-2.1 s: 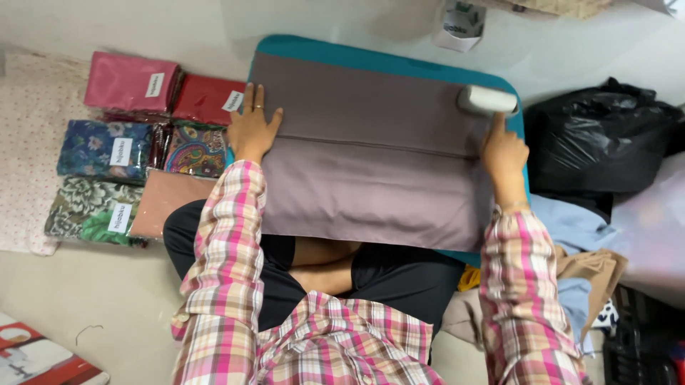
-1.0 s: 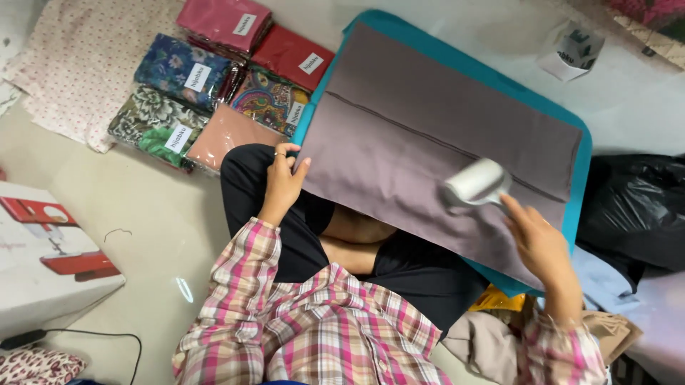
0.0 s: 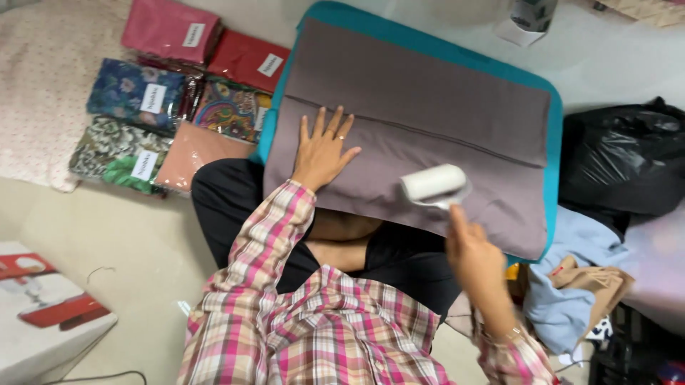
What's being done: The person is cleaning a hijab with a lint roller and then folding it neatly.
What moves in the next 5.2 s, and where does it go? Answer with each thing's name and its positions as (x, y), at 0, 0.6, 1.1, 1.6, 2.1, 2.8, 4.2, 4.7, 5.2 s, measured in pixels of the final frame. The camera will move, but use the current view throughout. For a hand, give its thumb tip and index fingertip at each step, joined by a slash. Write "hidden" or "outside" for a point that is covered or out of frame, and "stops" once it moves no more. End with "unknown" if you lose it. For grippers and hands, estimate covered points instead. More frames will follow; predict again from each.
white lint roller: (436, 187) (354, 76) (362, 90) (493, 130) outside outside outside outside hidden
mauve hijab: (412, 134) (412, 134) (412, 134) (412, 134) (412, 134) (412, 134) (454, 120) (423, 124) (419, 121)
left hand: (357, 148)/(350, 117) (332, 128)/(316, 97) (329, 126)/(310, 96) (328, 127)/(310, 97) (328, 127)/(312, 96) (331, 111)/(325, 85) outside (337, 34)/(319, 2) (292, 152)/(274, 134)
right hand: (451, 237)/(451, 206) (371, 117)/(372, 90) (377, 131)/(379, 105) (495, 172)/(504, 149) outside (664, 130)/(638, 127) outside (554, 103)/(572, 93) (531, 207)/(551, 199)

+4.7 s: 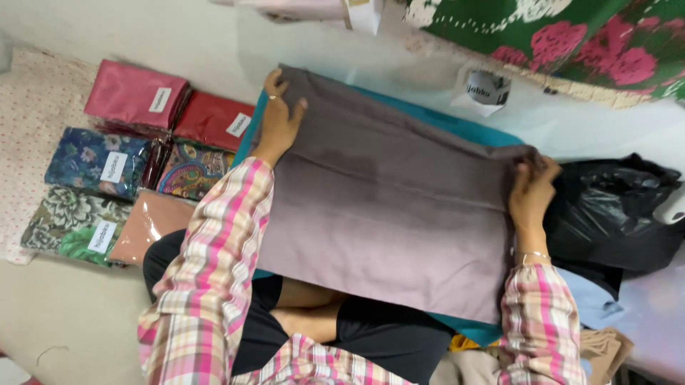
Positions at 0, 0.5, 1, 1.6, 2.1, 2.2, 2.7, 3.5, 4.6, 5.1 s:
teal cover cloth: (417, 120) (417, 120) (417, 120) (417, 120) (417, 120) (417, 120) (417, 120) (376, 222) (383, 204) (383, 204)
left hand: (298, 106)/(278, 77) (248, 230)/(230, 211) (246, 231)/(230, 227) (223, 196)/(213, 166) (224, 223)/(219, 200) (222, 196)/(218, 173) (211, 237)/(195, 219) (216, 270)/(210, 261) (227, 244)/(213, 238) (326, 235)/(321, 200)
right hand: (525, 169)/(543, 159) (511, 274)/(532, 265) (522, 275)/(525, 261) (563, 262)/(571, 247) (532, 291)/(537, 276) (557, 275)/(563, 262) (543, 286)/(549, 272) (525, 313)/(533, 320) (532, 303)/(553, 297) unknown

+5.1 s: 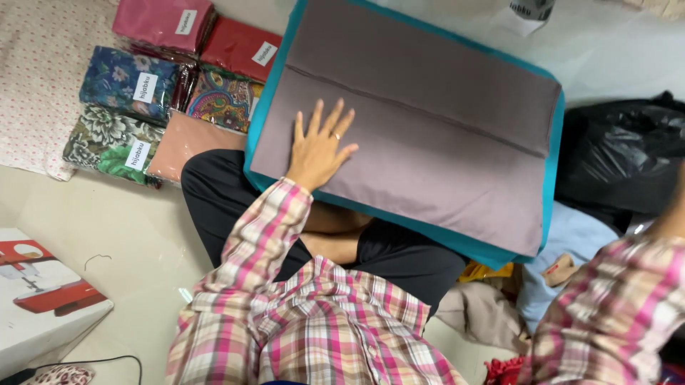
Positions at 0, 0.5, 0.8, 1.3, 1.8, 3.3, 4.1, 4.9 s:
white lint roller: hidden hidden (357, 130) (313, 142) (322, 97) (411, 193) (512, 185) (534, 164)
left hand: (355, 147)/(352, 113) (305, 110)/(302, 86) (236, 104)/(248, 76) (251, 110)/(256, 76) (285, 118)/(280, 82) (325, 139)/(316, 104) stops

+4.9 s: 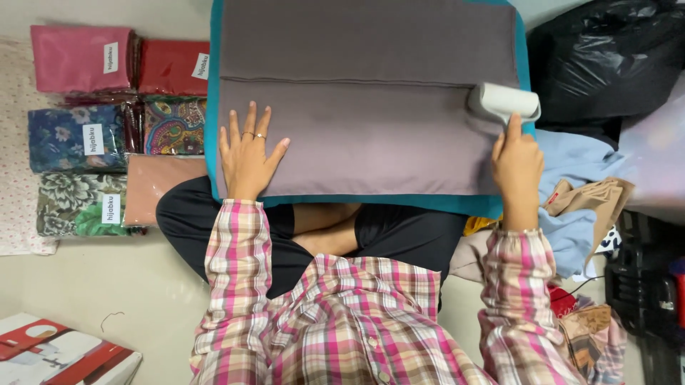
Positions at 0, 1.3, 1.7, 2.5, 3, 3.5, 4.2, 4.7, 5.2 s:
white lint roller: (510, 105) (488, 132) (449, 166) (384, 148) (309, 168) (267, 120) (441, 169) (527, 106) outside
left hand: (288, 142)/(268, 110) (288, 142)/(267, 110) (288, 142)/(267, 111) (271, 142)/(256, 112) (257, 143)/(238, 104) (259, 155)/(218, 103) (277, 146)/(253, 112) (274, 143)/(251, 109) (271, 118)/(262, 89)
right hand: (503, 137)/(515, 119) (486, 166)/(496, 145) (447, 206)/(455, 181) (391, 194)/(395, 163) (329, 214)/(322, 180) (286, 163)/(275, 133) (448, 215)/(450, 189) unknown

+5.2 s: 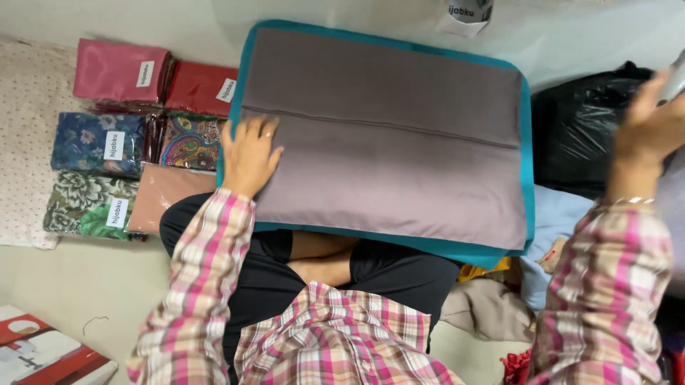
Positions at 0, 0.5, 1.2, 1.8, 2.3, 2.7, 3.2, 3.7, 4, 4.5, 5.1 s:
mauve hijab: (382, 134) (383, 132) (384, 137) (378, 140) (373, 138) (383, 106) (383, 96) (382, 94) (391, 89) (393, 150) (384, 163)
left hand: (281, 148)/(277, 121) (270, 92)/(273, 95) (256, 114)/(263, 114) (239, 202)/(257, 194) (226, 203)/(240, 198) (239, 60)/(238, 58) (259, 40)/(249, 51) (265, 33)/(252, 45) (241, 34)/(235, 53) (242, 85)/(230, 84) (253, 103)/(245, 96)

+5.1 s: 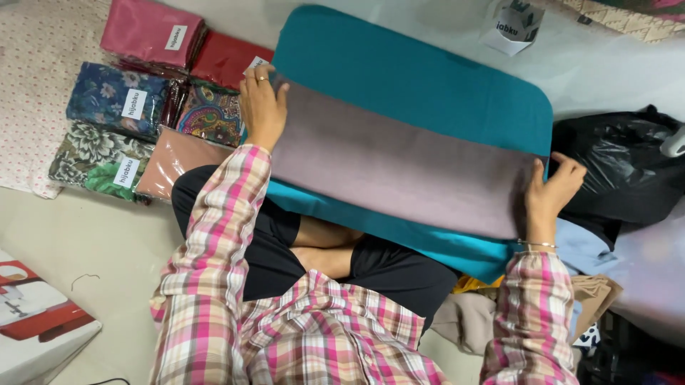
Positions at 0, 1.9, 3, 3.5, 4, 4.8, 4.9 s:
white lint roller: (674, 143) (599, 138) (314, 147) (323, 175) (366, 151) (418, 209) (439, 200)
left hand: (284, 85)/(278, 76) (310, 116)/(308, 95) (276, 108)/(287, 73) (296, 110)/(306, 91) (320, 135)/(312, 99) stops
right hand: (535, 161)/(549, 157) (573, 149)/(605, 127) (315, 206)/(320, 168) (327, 232)/(332, 193) (353, 205)/(370, 175) (408, 259)/(427, 228) (426, 248)/(447, 218)

